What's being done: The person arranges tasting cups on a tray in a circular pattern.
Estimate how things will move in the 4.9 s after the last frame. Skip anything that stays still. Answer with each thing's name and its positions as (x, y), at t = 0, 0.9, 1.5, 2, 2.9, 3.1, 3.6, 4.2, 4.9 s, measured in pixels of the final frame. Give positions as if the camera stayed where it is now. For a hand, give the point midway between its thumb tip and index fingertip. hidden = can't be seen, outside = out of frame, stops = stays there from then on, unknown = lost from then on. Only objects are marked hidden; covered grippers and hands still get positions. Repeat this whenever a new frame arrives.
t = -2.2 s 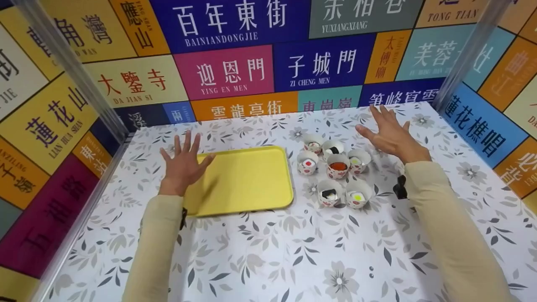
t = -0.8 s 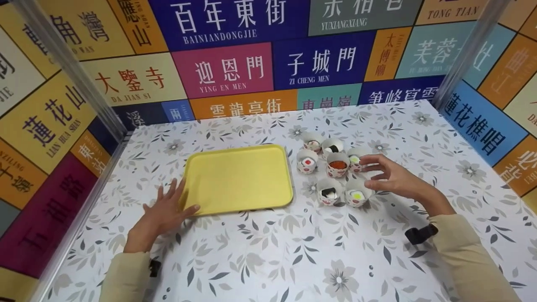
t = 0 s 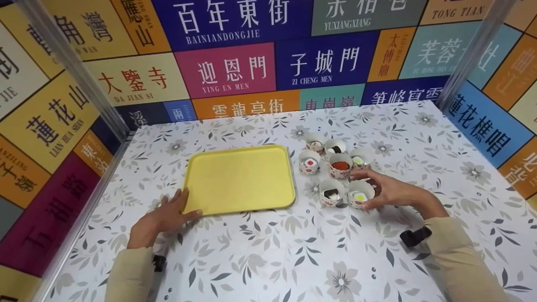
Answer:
paper cup with yellow-centered sushi: (361, 195) (360, 194) (363, 189) (355, 182) (310, 165) (304, 163) (290, 161) (267, 158) (251, 155)
right hand: (360, 186) (359, 190) (359, 183) (350, 175) (308, 159) (302, 157) (290, 156) (268, 154) (253, 150)

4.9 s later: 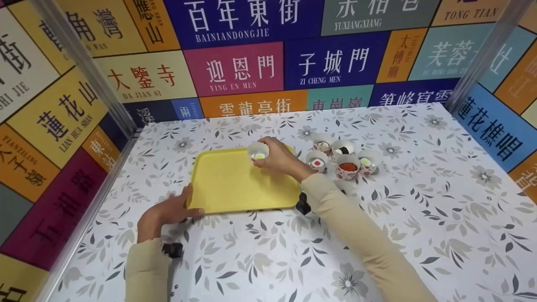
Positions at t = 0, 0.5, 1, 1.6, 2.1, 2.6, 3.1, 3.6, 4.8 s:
paper cup with yellow-centered sushi: (258, 154) (252, 152) (250, 152) stops
right hand: (260, 149) (255, 146) (254, 146) (252, 147) (252, 146) (258, 142) (270, 147) (292, 150) (337, 177)

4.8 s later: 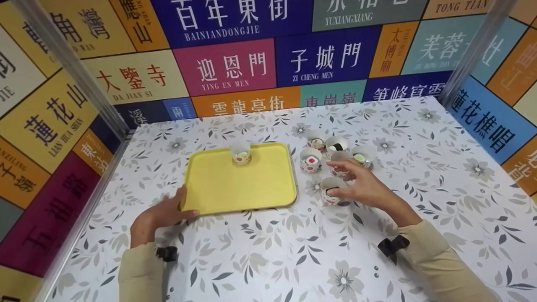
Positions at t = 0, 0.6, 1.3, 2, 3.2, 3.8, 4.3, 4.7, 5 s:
paper cup with seaweed-wrapped rice: (332, 191) (332, 191) (333, 190) (333, 188) (311, 172) (294, 167) (283, 164) (278, 164) (275, 165)
right hand: (331, 174) (336, 181) (335, 186) (334, 183) (312, 167) (296, 163) (285, 160) (281, 160) (278, 160)

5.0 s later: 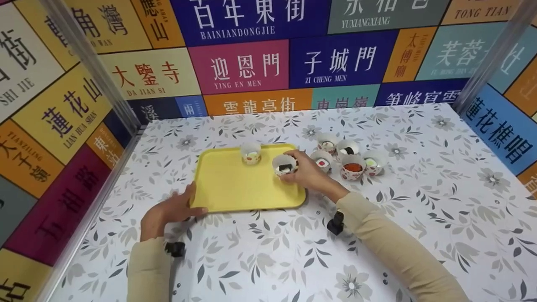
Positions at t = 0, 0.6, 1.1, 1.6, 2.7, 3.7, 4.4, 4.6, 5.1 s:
paper cup with seaweed-wrapped rice: (285, 166) (273, 165) (270, 162) (266, 161) stops
right hand: (288, 162) (278, 161) (274, 158) (271, 159) (278, 154) (324, 142) (362, 139) (368, 138) (375, 141)

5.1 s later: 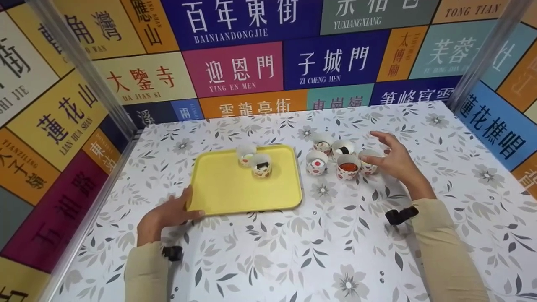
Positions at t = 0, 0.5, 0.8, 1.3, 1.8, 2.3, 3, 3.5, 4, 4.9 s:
paper cup with green-centered sushi: (369, 163) (369, 163) (369, 163) (369, 163) (370, 161) (373, 156) (373, 147) (364, 148) (352, 152) (317, 160)
right hand: (370, 140) (373, 146) (373, 148) (370, 151) (370, 153) (373, 147) (373, 138) (364, 139) (351, 143) (317, 153)

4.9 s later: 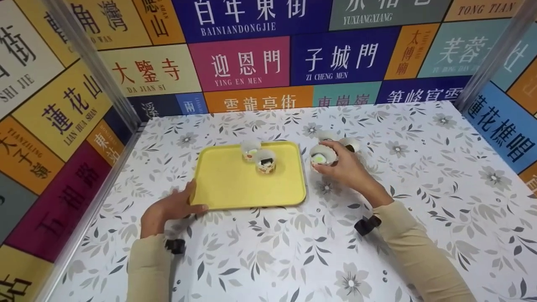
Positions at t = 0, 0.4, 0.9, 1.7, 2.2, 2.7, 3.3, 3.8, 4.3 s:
paper cup with green-centered sushi: (323, 157) (302, 160) (284, 165) (273, 174) stops
right hand: (322, 150) (302, 152) (286, 157) (276, 168) (277, 171) (278, 170) (281, 167) (302, 158) (327, 151)

